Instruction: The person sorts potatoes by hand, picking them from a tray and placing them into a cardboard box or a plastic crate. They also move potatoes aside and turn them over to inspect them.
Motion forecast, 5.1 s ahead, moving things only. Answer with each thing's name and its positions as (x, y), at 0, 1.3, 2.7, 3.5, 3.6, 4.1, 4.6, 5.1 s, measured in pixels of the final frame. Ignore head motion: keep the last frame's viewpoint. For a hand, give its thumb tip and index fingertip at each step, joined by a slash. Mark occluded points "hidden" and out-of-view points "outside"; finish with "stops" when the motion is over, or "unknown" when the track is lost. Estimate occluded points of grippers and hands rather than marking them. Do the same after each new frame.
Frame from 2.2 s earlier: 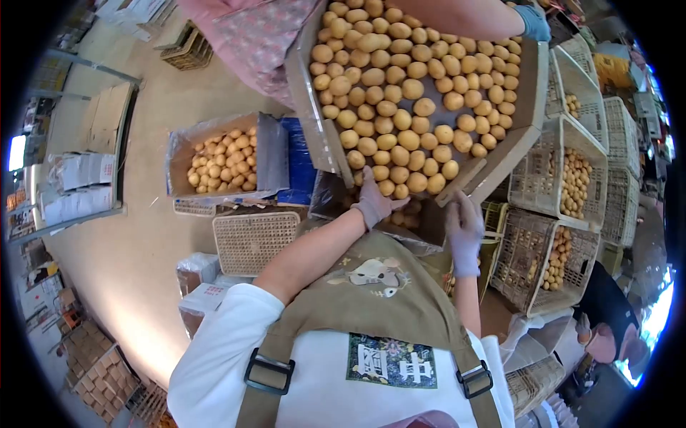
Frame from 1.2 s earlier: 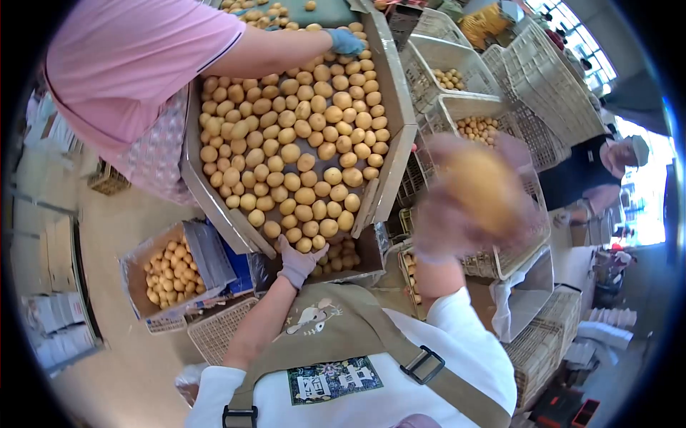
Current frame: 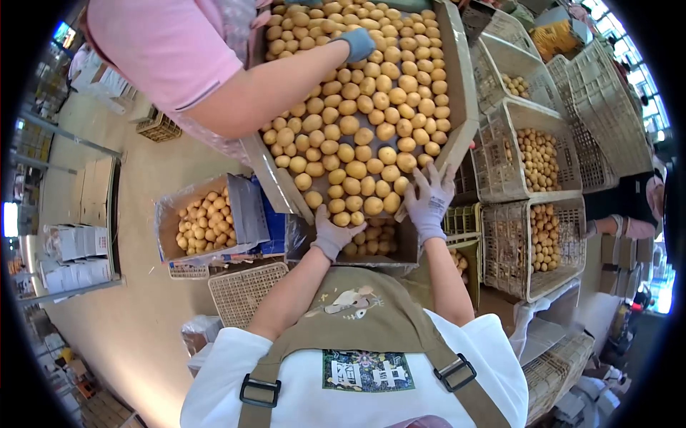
oval yellow potato: hidden hidden (361, 127) (361, 127) (361, 127) (363, 110) (447, 210) hidden
right hand: (412, 186)/(417, 172) (372, 205)/(378, 179) (360, 197)/(361, 179) (361, 193)/(364, 167) (363, 192)/(364, 172) (361, 126)/(363, 109) (425, 229)/(435, 212) (373, 202)/(374, 181)

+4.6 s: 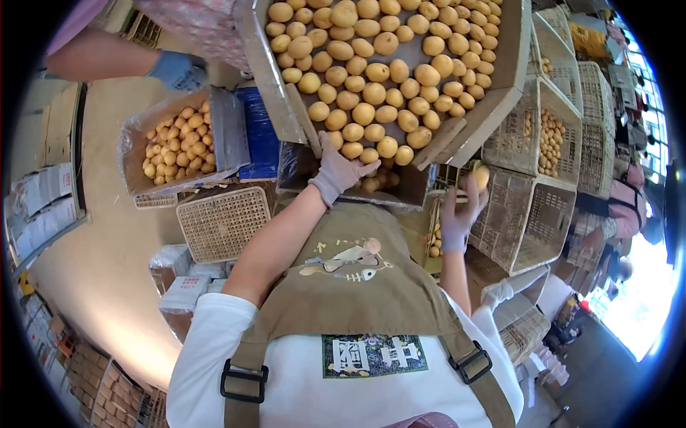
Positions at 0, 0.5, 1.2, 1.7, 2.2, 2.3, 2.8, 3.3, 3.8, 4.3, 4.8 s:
yellow potato: hidden hidden (438, 87) (441, 87) (478, 162) (478, 196) hidden hidden hidden hidden hidden
left hand: (322, 128)/(358, 129) (336, 135)/(348, 137) (320, 127)/(358, 134) (319, 123)/(358, 132) (317, 124)/(356, 126) (318, 124)/(357, 127) (336, 132)/(352, 134) (325, 125)/(363, 129) (323, 125)/(364, 130) (324, 126)/(357, 131) (348, 137)/(353, 132)
right hand: (450, 188)/(468, 175) (400, 145)/(407, 122) (389, 127)/(399, 99) (436, 95)/(436, 80) (464, 167)/(474, 151) (464, 205)/(474, 190) (393, 154)/(399, 136) (395, 123)/(402, 102) (407, 120)/(412, 101) (400, 143)/(407, 117) (387, 121)/(391, 102)

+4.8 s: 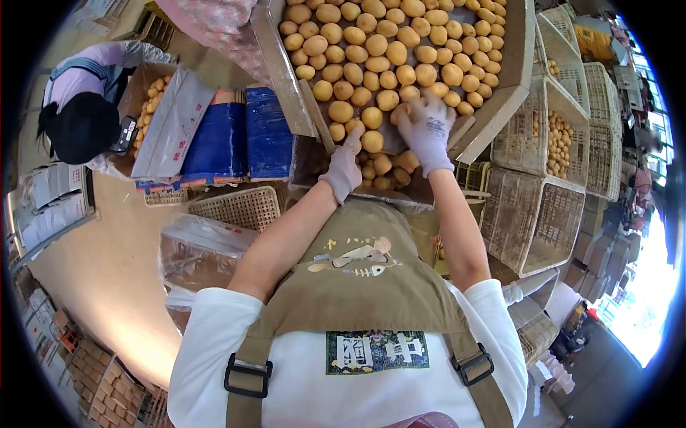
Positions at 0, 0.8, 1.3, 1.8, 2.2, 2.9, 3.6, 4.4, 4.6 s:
small yellow potato: hidden hidden hidden hidden (446, 89) (455, 76) hidden hidden hidden
left hand: (359, 133)/(364, 129) (331, 122)/(366, 126) (333, 125)/(372, 125) (345, 122)/(368, 129) (329, 122)/(361, 129) stops
right hand: (398, 117)/(401, 99) (377, 147)/(376, 114) (378, 163)/(373, 128) (369, 148)/(366, 115) (396, 144)/(404, 107) (449, 80)/(455, 68) (565, 173)/(574, 174) (420, 91)/(422, 82) (406, 59)/(411, 38)

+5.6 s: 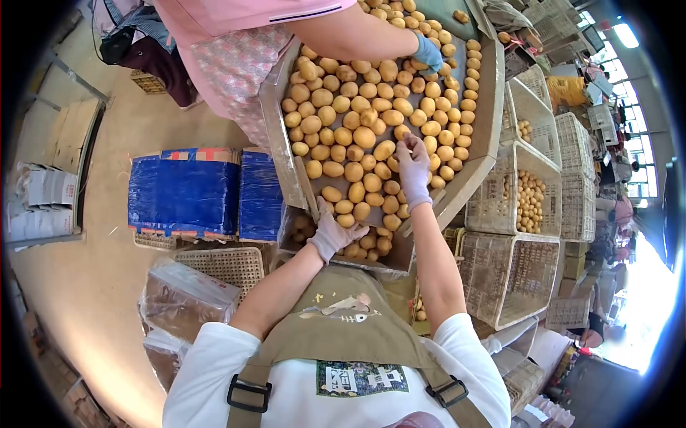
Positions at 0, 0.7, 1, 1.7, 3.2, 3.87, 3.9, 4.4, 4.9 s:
blemished yellow potato: (404, 136) (394, 153) (404, 170) (479, 242) hidden hidden hidden hidden hidden
greenish yellow potato: hidden hidden hidden hidden (398, 116) (398, 116) (398, 116) (412, 127) (570, 176)
right hand: (400, 143)/(403, 134) (382, 165)/(397, 142) (390, 179)/(406, 152) (464, 243)/(466, 235) (386, 187)/(388, 173) (404, 154)/(405, 137) (403, 147)/(403, 129) (404, 122)/(412, 118) (542, 166)/(568, 154)

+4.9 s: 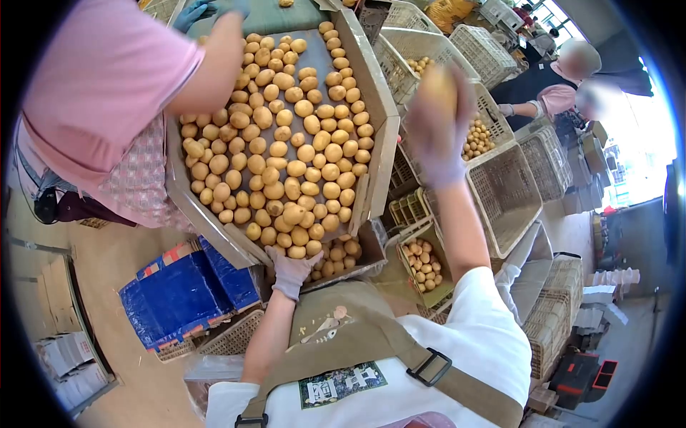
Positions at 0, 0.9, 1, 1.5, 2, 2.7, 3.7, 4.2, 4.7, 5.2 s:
small yellow potato: hidden hidden hidden (323, 172) (334, 166) (602, 213) hidden hidden hidden hidden
left hand: (265, 241)/(292, 226) (269, 243)/(295, 234) (278, 242)/(294, 236) (264, 242)/(295, 231) (262, 243)/(293, 230) (264, 241)/(294, 231) (289, 244)/(290, 231) (279, 241)/(294, 234) (273, 240)/(293, 232) (262, 243)/(292, 228)
right hand: (405, 104)/(421, 75) (326, 235)/(306, 217) (325, 232)/(316, 214) (320, 182)/(313, 169) (335, 179)/(326, 168) (580, 214)/(610, 223) (363, 214)/(356, 195) (319, 220)/(315, 198) (298, 226)/(286, 211) (314, 224)/(306, 204)

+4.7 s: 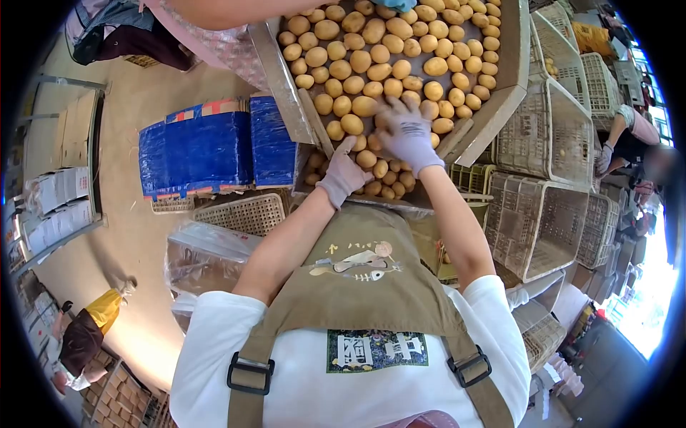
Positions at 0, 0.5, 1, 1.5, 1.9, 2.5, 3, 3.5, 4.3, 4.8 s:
round yellow potato: hidden (396, 122) (422, 120) hidden hidden hidden hidden hidden hidden hidden
oblong yellow potato: (435, 66) (435, 66) (435, 66) (435, 66) (412, 66) (512, 128) (578, 196) hidden hidden hidden
round yellow potato: hidden hidden hidden hidden hidden hidden hidden (423, 126) (472, 86) (461, 122)
left hand: (345, 130)/(368, 134) (331, 128)/(369, 129) stops
right hand: (381, 130)/(377, 108) (400, 136)/(401, 113) (417, 127)/(429, 107) (435, 142)/(444, 123) (398, 77)/(408, 60) (486, 191)/(498, 182) (406, 98)/(410, 78) (425, 128)/(430, 117) (487, 86)/(467, 71) (483, 117)/(457, 115)

